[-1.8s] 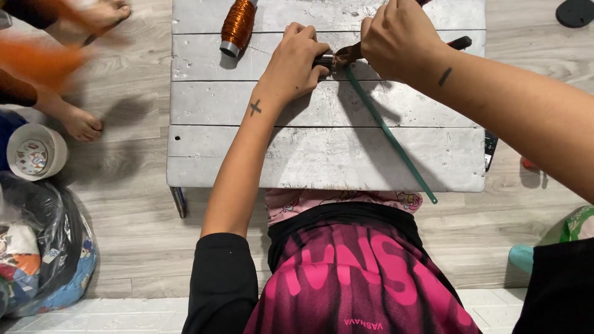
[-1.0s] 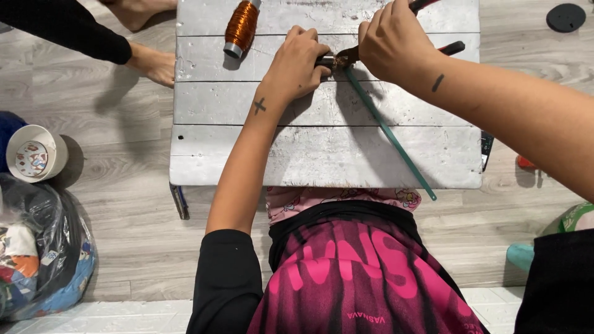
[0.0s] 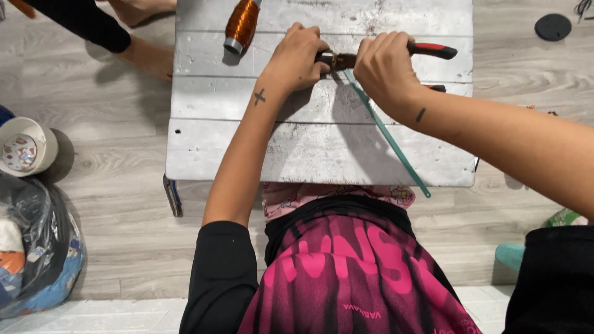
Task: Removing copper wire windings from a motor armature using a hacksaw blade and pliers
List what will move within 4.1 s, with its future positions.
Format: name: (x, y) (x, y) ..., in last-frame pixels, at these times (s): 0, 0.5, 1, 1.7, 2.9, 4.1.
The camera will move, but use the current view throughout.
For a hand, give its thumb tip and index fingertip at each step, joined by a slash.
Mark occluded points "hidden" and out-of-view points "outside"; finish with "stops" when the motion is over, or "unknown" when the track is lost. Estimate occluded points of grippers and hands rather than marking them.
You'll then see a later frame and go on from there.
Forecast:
motor armature: (324, 58) (325, 57) (325, 57) (327, 55) (329, 53) (331, 24)
red and black handled cutting pliers: (355, 61) (370, 57) (364, 56) (367, 58) (403, 53) (396, 22)
left hand: (329, 67)/(324, 59) (329, 67)/(324, 57) (328, 67)/(325, 54) (330, 64)/(323, 54) (332, 62)/(324, 44) (349, 28)/(329, 7)
right hand: (369, 53)/(387, 61) (387, 54)/(392, 46) (383, 48)/(388, 50) (396, 52)/(393, 63) (410, 67)/(418, 50) (397, 41)/(407, 31)

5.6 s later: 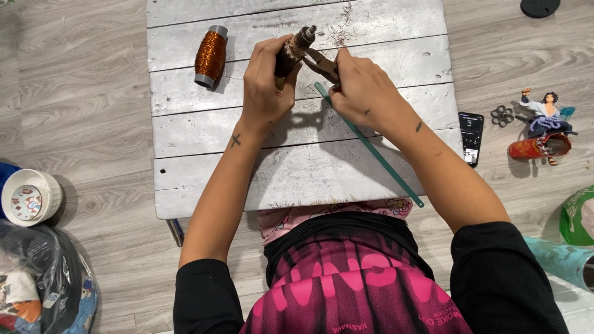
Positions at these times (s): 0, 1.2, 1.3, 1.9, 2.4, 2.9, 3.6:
motor armature: (288, 58) (291, 70) (293, 72) (293, 76) (293, 75) (289, 73) (288, 73)
red and black handled cutting pliers: (331, 71) (349, 55) (351, 46) (361, 63) (345, 61) (330, 63) (354, 36)
left hand: (292, 64)/(288, 37) (289, 81)/(286, 61) (291, 83)/(288, 64) (292, 86)/(292, 67) (290, 80)/(288, 64) (291, 82)/(285, 66) (286, 83)/(287, 62)
right hand: (337, 89)/(345, 82) (357, 66)/(361, 49) (353, 55)/(355, 26) (395, 67)/(361, 38) (367, 57)/(347, 18) (349, 64)/(333, 19) (323, 52)/(320, 43)

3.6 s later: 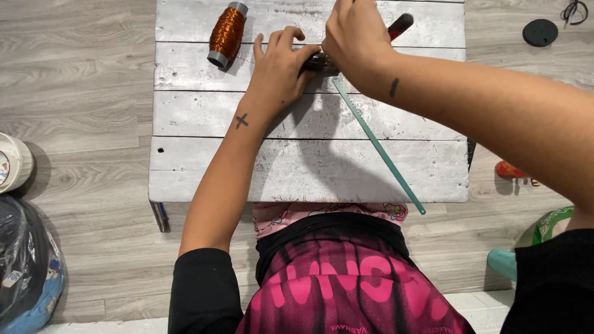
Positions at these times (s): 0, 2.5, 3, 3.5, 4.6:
motor armature: (314, 62) (318, 50) (303, 42) (281, 27) (309, 42)
red and black handled cutting pliers: (390, 33) hidden (316, 33) (375, 8) (366, 49)
left hand: (310, 73)/(315, 50) (288, 45)/(294, 59) (318, 59)/(289, 37) (297, 39)/(284, 51) (326, 43)/(319, 31)

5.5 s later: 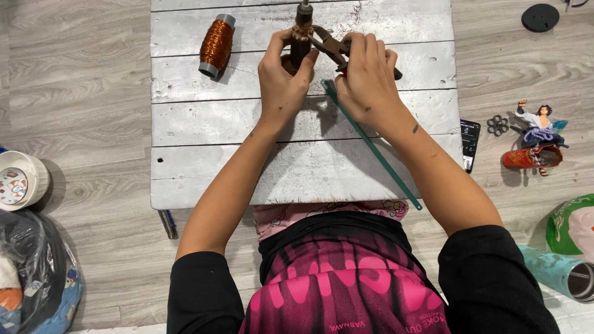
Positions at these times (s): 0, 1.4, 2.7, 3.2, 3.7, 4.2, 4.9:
motor armature: (300, 47) (298, 53) (295, 57) (306, 60) (305, 60) (306, 58) (287, 50)
red and black handled cutting pliers: (340, 55) (337, 65) (338, 68) (343, 67) (339, 70) (339, 72) (365, 48)
left hand: (315, 51)/(305, 37) (310, 52)/(301, 49) (303, 55)/(296, 58) (332, 65)/(322, 68) (329, 73)/(324, 68) (328, 70)/(327, 63) (312, 56)/(304, 52)
right hand: (344, 79)/(345, 48) (336, 86)/(335, 61) (348, 86)/(355, 77) (350, 85)/(358, 72) (339, 87)/(349, 83) (334, 90)/(339, 88) (367, 61)/(377, 55)

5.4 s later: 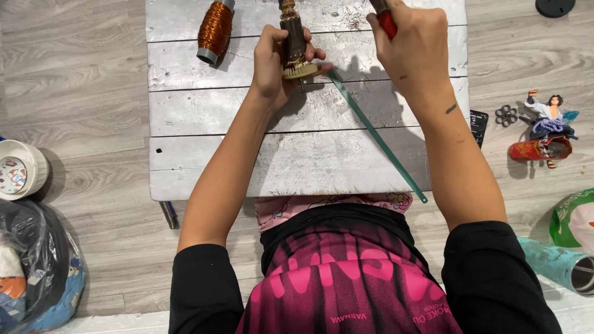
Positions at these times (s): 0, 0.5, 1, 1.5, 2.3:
motor armature: (293, 37) (293, 38) (301, 51) (292, 72) (280, 83)
red and black handled cutting pliers: (384, 17) (394, 18) (358, 27) (342, 50) (342, 58)
left hand: (285, 29)/(309, 37) (295, 37)/(310, 36) (300, 67)/(307, 58) (290, 86)/(293, 92) (281, 85)/(272, 94)
right hand: (372, 15)/outside (390, 31)/(394, 28) (389, 41)/outside (374, 54)/(340, 22) (357, 62)/(339, 36)

